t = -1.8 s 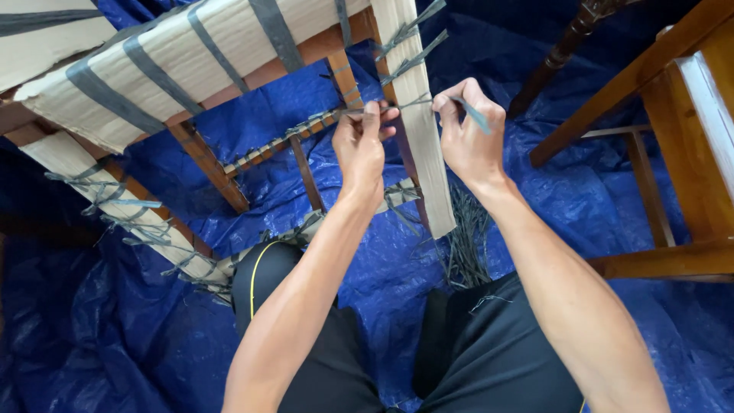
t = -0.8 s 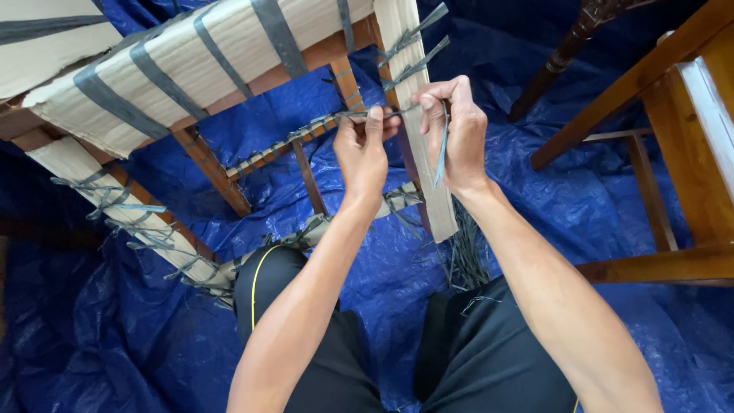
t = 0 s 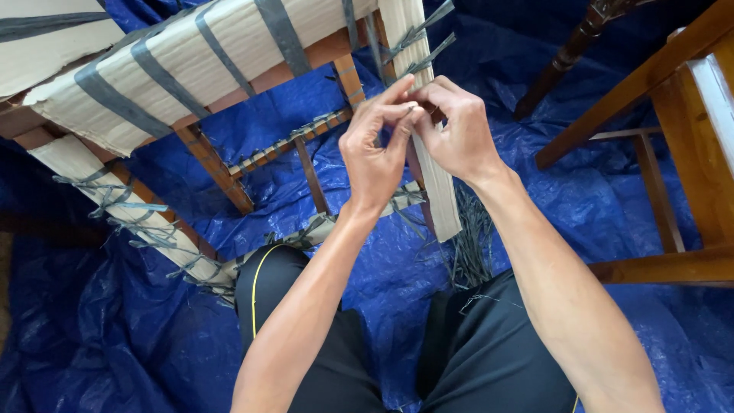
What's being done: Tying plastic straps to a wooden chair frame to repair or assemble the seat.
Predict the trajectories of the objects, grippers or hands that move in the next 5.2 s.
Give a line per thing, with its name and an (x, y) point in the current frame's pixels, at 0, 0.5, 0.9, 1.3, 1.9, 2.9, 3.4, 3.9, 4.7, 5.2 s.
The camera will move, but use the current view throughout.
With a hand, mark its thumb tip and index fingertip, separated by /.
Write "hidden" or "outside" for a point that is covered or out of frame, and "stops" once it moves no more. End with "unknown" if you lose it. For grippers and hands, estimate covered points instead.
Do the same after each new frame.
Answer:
grey plastic strap: hidden hidden hidden hidden hidden hidden hidden hidden (509, 256) (546, 143)
left hand: (417, 115)/(413, 107) (389, 94)/(394, 93) (408, 119)/(408, 95) (405, 108)/(400, 99) (409, 112)/(405, 103) (406, 99)/(408, 95) (385, 96)/(388, 102) (372, 93)/(371, 91) (377, 85)/(372, 90) (358, 93)/(367, 82)
right hand: (412, 109)/(411, 100) (410, 106)/(418, 106) (410, 111)/(407, 105) (417, 104)/(411, 96) (420, 104)/(414, 95) (414, 101)/(417, 101) (441, 103)/(443, 105) (526, 118)/(528, 119) (507, 250)/(506, 252) (547, 150)/(537, 154)

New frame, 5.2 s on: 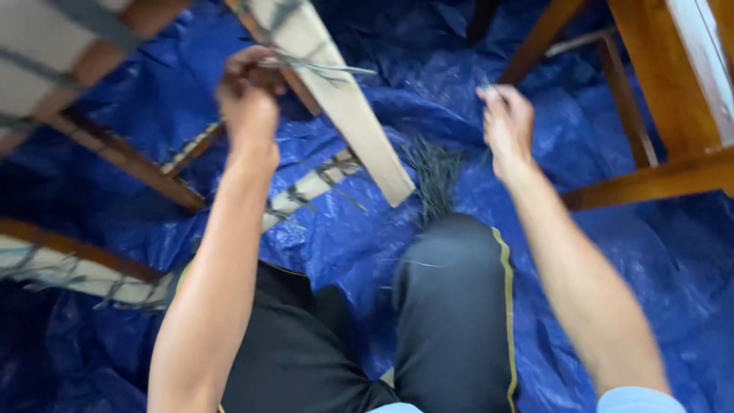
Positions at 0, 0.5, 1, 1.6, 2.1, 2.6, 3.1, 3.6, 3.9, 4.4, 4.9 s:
grey plastic strap: (486, 85) (364, 75) (361, 84) (310, 129) (291, 128) (283, 140) (297, 112) (284, 123) (318, 121) (317, 122) (323, 111)
left hand: (261, 69)/(267, 54) (329, 102)/(334, 92) (289, 96)/(288, 98) (306, 126)/(308, 129) (315, 123)/(302, 127) (294, 114)/(294, 123) (310, 130)/(307, 128) (314, 134)/(312, 133) (291, 119)/(299, 123) (313, 125)/(308, 119) (309, 104)/(320, 111)
right hand: (488, 92)/(479, 99) (356, 81)/(348, 72) (373, 83)/(371, 94) (315, 126)/(322, 129) (287, 152)/(287, 144) (302, 117)/(292, 109) (309, 108)/(308, 104) (316, 126)/(300, 112) (323, 118)/(313, 113) (322, 122)/(315, 116) (320, 116)/(316, 110)

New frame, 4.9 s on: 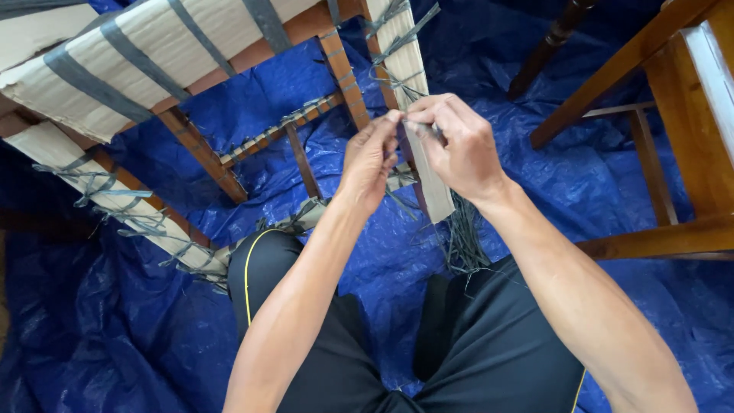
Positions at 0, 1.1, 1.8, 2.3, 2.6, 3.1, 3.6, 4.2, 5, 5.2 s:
grey plastic strap: (413, 124) (415, 111) (406, 114) (398, 115) (399, 114) (402, 110) (413, 108) (413, 112) stops
left hand: (396, 116)/(402, 124) (408, 118)/(401, 117) (393, 110)/(388, 113) (368, 106)/(364, 115) (399, 124)/(389, 132) (407, 110)/(400, 107) (407, 121)/(406, 104) (402, 116)/(398, 110) (406, 126)/(397, 115) (406, 126)/(399, 114)
right hand: (417, 127)/(417, 121) (424, 109)/(427, 107) (421, 113)/(420, 107) (419, 115)/(416, 112) (411, 109)/(407, 106) (412, 113)/(410, 111) (415, 100)/(420, 101) (416, 117)/(415, 109) (414, 117)/(411, 115) (413, 116)/(409, 116)

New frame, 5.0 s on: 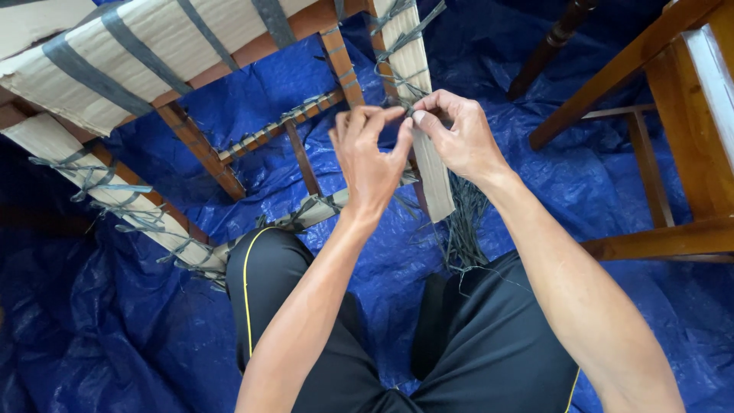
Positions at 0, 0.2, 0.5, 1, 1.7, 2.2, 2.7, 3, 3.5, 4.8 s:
grey plastic strap: (411, 111) (410, 111) (409, 113) (413, 108) (420, 102) (424, 90) stops
grey plastic strap: hidden hidden hidden hidden hidden hidden hidden hidden (541, 203) (439, 117)
left hand: (409, 124)/(400, 113) (408, 124)/(402, 113) (406, 123)/(400, 118) (404, 123)/(400, 118) (397, 121)/(391, 121) (384, 105)/(378, 87) (377, 101)/(370, 89) (379, 101)/(372, 88) (453, 136)/(461, 124) (392, 125)/(397, 118)
right hand: (416, 115)/(414, 113) (416, 115)/(411, 114) (415, 116)/(411, 115) (417, 101)/(423, 105) (439, 88)/(449, 95) (527, 103)/(527, 108) (508, 256)/(505, 246) (496, 255)/(501, 248) (556, 216)/(566, 227) (436, 115)/(426, 109)

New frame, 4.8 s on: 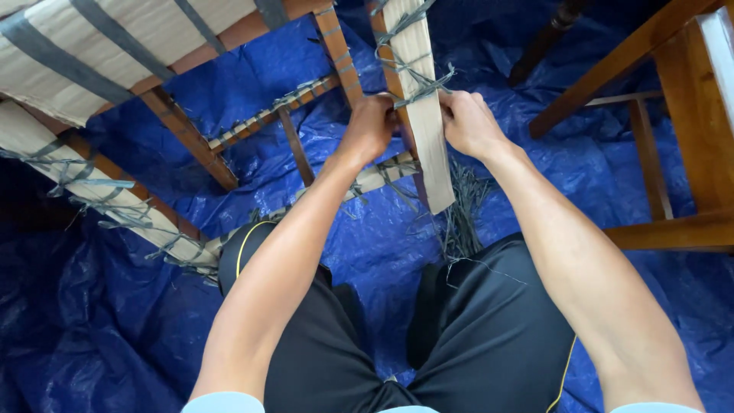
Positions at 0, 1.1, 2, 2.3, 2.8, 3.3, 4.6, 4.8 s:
grey plastic strap: (440, 107) (410, 125) (410, 127) (416, 128) (412, 121) (420, 115) stops
left hand: (391, 115)/(396, 108) (401, 142)/(396, 144) (402, 125)/(407, 119) (410, 127)/(406, 126) (404, 118)/(408, 132) (379, 112)/(383, 118) (416, 122)/(417, 111) (412, 119)/(412, 111)
right hand: (437, 105)/(426, 99) (420, 129)/(425, 123) (417, 131)/(415, 127) (426, 135)/(427, 127) (425, 124)/(426, 121) (444, 112)/(451, 114) (420, 109)/(433, 110) (425, 120)/(425, 111)

